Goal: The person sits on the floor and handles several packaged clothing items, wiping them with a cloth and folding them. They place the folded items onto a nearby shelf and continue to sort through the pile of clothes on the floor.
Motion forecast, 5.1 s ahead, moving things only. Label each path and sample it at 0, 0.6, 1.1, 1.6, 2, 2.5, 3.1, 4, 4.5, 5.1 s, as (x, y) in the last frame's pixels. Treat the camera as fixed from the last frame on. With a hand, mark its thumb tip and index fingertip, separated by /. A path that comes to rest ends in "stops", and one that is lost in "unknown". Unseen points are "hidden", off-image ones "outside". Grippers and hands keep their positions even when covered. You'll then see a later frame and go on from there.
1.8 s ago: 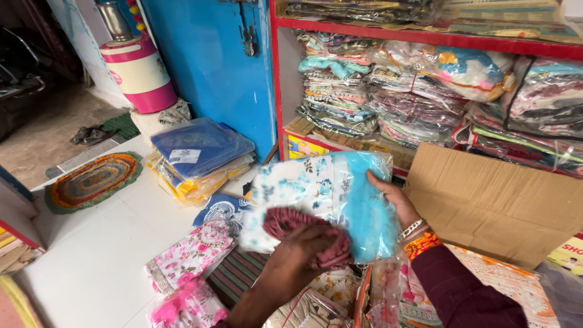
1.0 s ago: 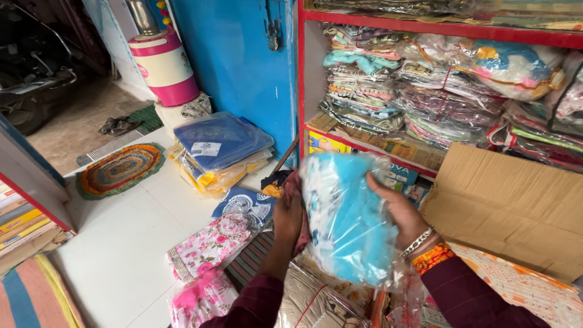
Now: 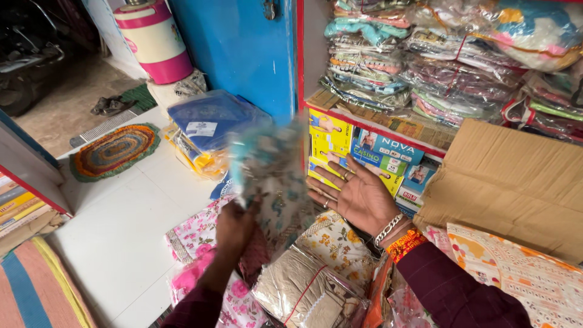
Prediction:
packaged blue floral garment: (271, 182) (205, 213) (230, 233) stops
maroon dotted wiping cloth: (253, 253) (228, 250) (270, 252) (319, 251) (319, 261) (312, 224) (247, 214) (218, 237) (243, 202) (242, 195)
yellow floral garment: (337, 248) (337, 248) (337, 248) (337, 248) (334, 238) (341, 203) (315, 157) (325, 150) (324, 133) (315, 131)
clear plastic garment bag: (337, 248) (337, 248) (337, 248) (337, 248) (334, 238) (341, 203) (320, 157) (331, 150) (329, 133) (320, 133)
left hand: (259, 200)/(247, 216) (207, 221)/(213, 230) (280, 215)/(279, 227) (313, 236)/(303, 240) (315, 238)/(308, 245) (323, 193)/(309, 197) (233, 163)/(245, 168) (202, 168)/(234, 178) (228, 140)/(232, 129) (227, 132)/(229, 116)
right hand: (351, 157)/(326, 160) (339, 175)/(322, 177) (348, 184)/(338, 189) (352, 189)/(346, 196) (360, 186)/(356, 192) (377, 183)/(372, 185) (387, 169)/(366, 167) (411, 160)/(386, 157) (399, 172)/(385, 166) (398, 165)/(394, 166)

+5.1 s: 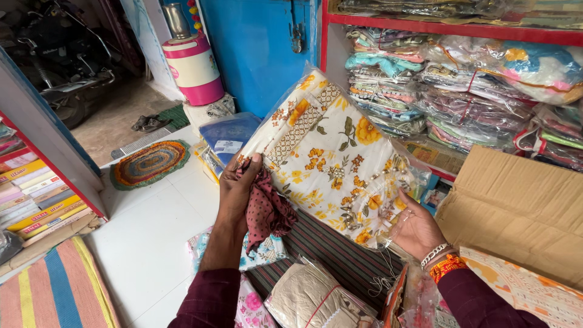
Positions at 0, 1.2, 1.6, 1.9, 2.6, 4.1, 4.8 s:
maroon dotted wiping cloth: (266, 210) (258, 202) (261, 201) (253, 205) (247, 202) (165, 270) (249, 244)
yellow floral garment: (330, 159) (319, 158) (324, 156) (321, 159) (317, 156) (362, 192) (348, 184)
clear plastic garment bag: (334, 161) (327, 160) (330, 158) (324, 161) (324, 158) (297, 256) (297, 256)
left hand: (258, 157)/(259, 144) (237, 153)/(233, 142) (246, 150)/(250, 139) (240, 150)/(250, 140) (226, 148)/(239, 139) (134, 240)/(133, 247) (270, 203)/(264, 197)
right hand: (405, 192)/(401, 193) (391, 195)/(381, 198) (379, 210)/(378, 209) (364, 231)/(368, 201) (379, 200)/(360, 191) (391, 196)/(397, 187) (380, 184)/(391, 179)

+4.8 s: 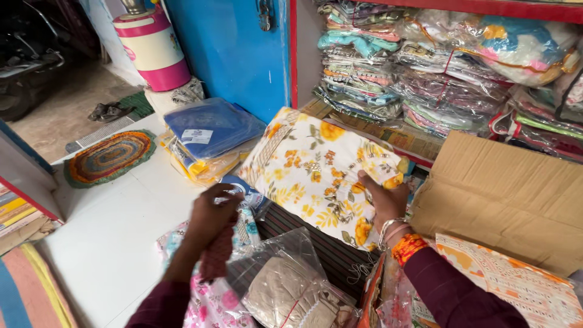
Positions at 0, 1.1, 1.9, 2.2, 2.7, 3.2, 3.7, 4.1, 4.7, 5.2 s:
maroon dotted wiping cloth: (219, 244) (287, 270) (278, 275) (270, 270) (186, 266) (156, 292) (210, 259) (274, 254) (299, 288) (297, 269)
yellow floral garment: (323, 178) (309, 204) (325, 215) (320, 212) (312, 223) (305, 232) (297, 226) (310, 219) (324, 208) (333, 185)
left hand: (240, 197)/(234, 191) (302, 203)/(306, 208) (303, 212)/(297, 219) (286, 202)/(282, 201) (195, 214)/(207, 212) (167, 244)/(175, 241) (220, 199)/(223, 206) (290, 196)/(287, 198) (339, 226)/(328, 195) (275, 196)/(280, 194)
right hand: (359, 173)/(370, 166) (320, 200)/(326, 190) (355, 185)/(336, 181) (361, 187)/(341, 181) (417, 188)/(391, 185) (412, 190)/(392, 189) (363, 188)/(348, 186) (328, 188)/(322, 182) (346, 192)/(341, 194) (369, 174)/(344, 175)

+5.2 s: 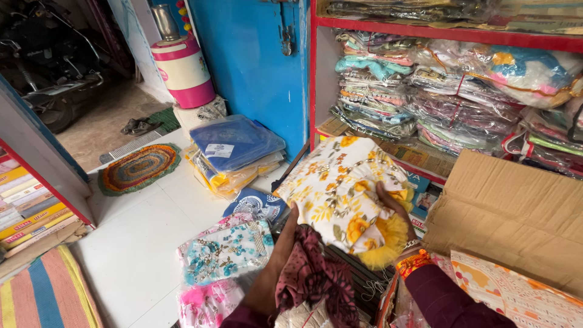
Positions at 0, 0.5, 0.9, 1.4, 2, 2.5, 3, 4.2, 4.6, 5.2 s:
maroon dotted wiping cloth: (312, 275) (282, 262) (271, 272) (265, 307) (267, 307) (262, 298) (284, 292) (322, 311) (321, 317) (311, 316)
yellow floral garment: (346, 196) (334, 207) (314, 234) (311, 272) (308, 260) (307, 263) (311, 263) (306, 260) (306, 262) (302, 263)
left hand: (292, 205)/(297, 204) (302, 203)/(300, 185) (294, 232)/(288, 219) (285, 276)/(276, 267) (308, 295)/(306, 268) (291, 280)/(293, 273) (298, 248)/(295, 249) (300, 282)/(298, 277) (303, 280)/(300, 279) (295, 279)/(293, 275)
right hand: (380, 186)/(357, 186) (428, 189)/(389, 203) (338, 227)/(339, 211) (323, 284)/(340, 267) (322, 263)/(325, 261) (321, 258)/(325, 255) (314, 267)/(320, 257) (319, 266)/(322, 265) (326, 269)/(325, 277) (323, 257)/(320, 262)

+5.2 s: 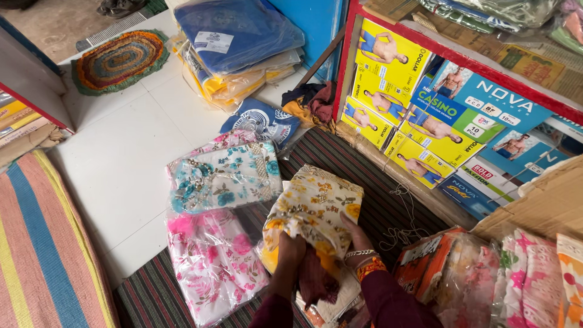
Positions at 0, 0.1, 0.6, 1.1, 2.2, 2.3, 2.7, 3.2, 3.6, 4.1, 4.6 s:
maroon dotted wiping cloth: (317, 278) (317, 283) (316, 286) (311, 285) (193, 235) (174, 244) hidden hidden hidden hidden (238, 326)
yellow floral garment: (312, 214) (314, 214) (311, 215) (311, 208) (350, 179) (363, 179) (457, 197) (446, 179) (453, 226) (425, 216) (397, 185)
left hand: (301, 232)/(300, 224) (300, 237)/(297, 229) (291, 242)/(293, 238) (292, 240)/(289, 234) (156, 155)/(159, 162) (152, 148)/(154, 154) (92, 156)/(245, 175) (159, 208)/(361, 186) (392, 305)/(347, 203) (387, 319)/(351, 213) (241, 176)/(273, 189)
right hand: (343, 213)/(336, 216) (341, 212)/(332, 216) (337, 209)/(333, 209) (340, 196)/(335, 188) (403, 159)/(397, 136) (417, 158)/(412, 129) outside outside (560, 221)/(505, 154) (488, 223)/(463, 166) (459, 178)/(445, 150)

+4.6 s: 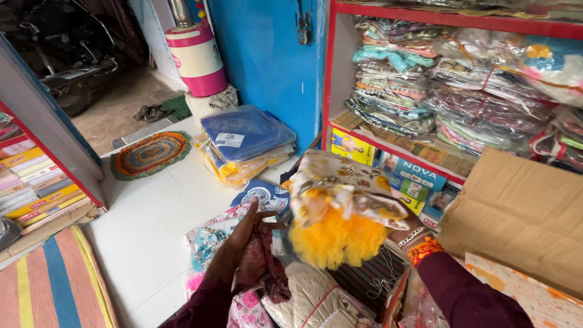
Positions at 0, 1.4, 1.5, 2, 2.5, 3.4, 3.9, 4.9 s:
maroon dotted wiping cloth: (261, 262) (298, 296) stops
yellow floral garment: (344, 208) (361, 199) (361, 197) (357, 191) (353, 204) (341, 178) (336, 192) (334, 191)
left hand: (259, 202)/(275, 215) (271, 163)/(276, 173) (280, 166)/(305, 187) (308, 204)/(300, 169) (330, 201)/(326, 203) (331, 233)/(335, 209) (351, 208)/(337, 202) (343, 219)/(353, 202)
right hand: (371, 199)/(368, 188) (381, 202)/(374, 194) (380, 201)/(373, 192) (404, 185)/(387, 181) (392, 192)/(377, 188) (382, 179)/(364, 170) (370, 192)/(355, 187) (373, 188)/(354, 182)

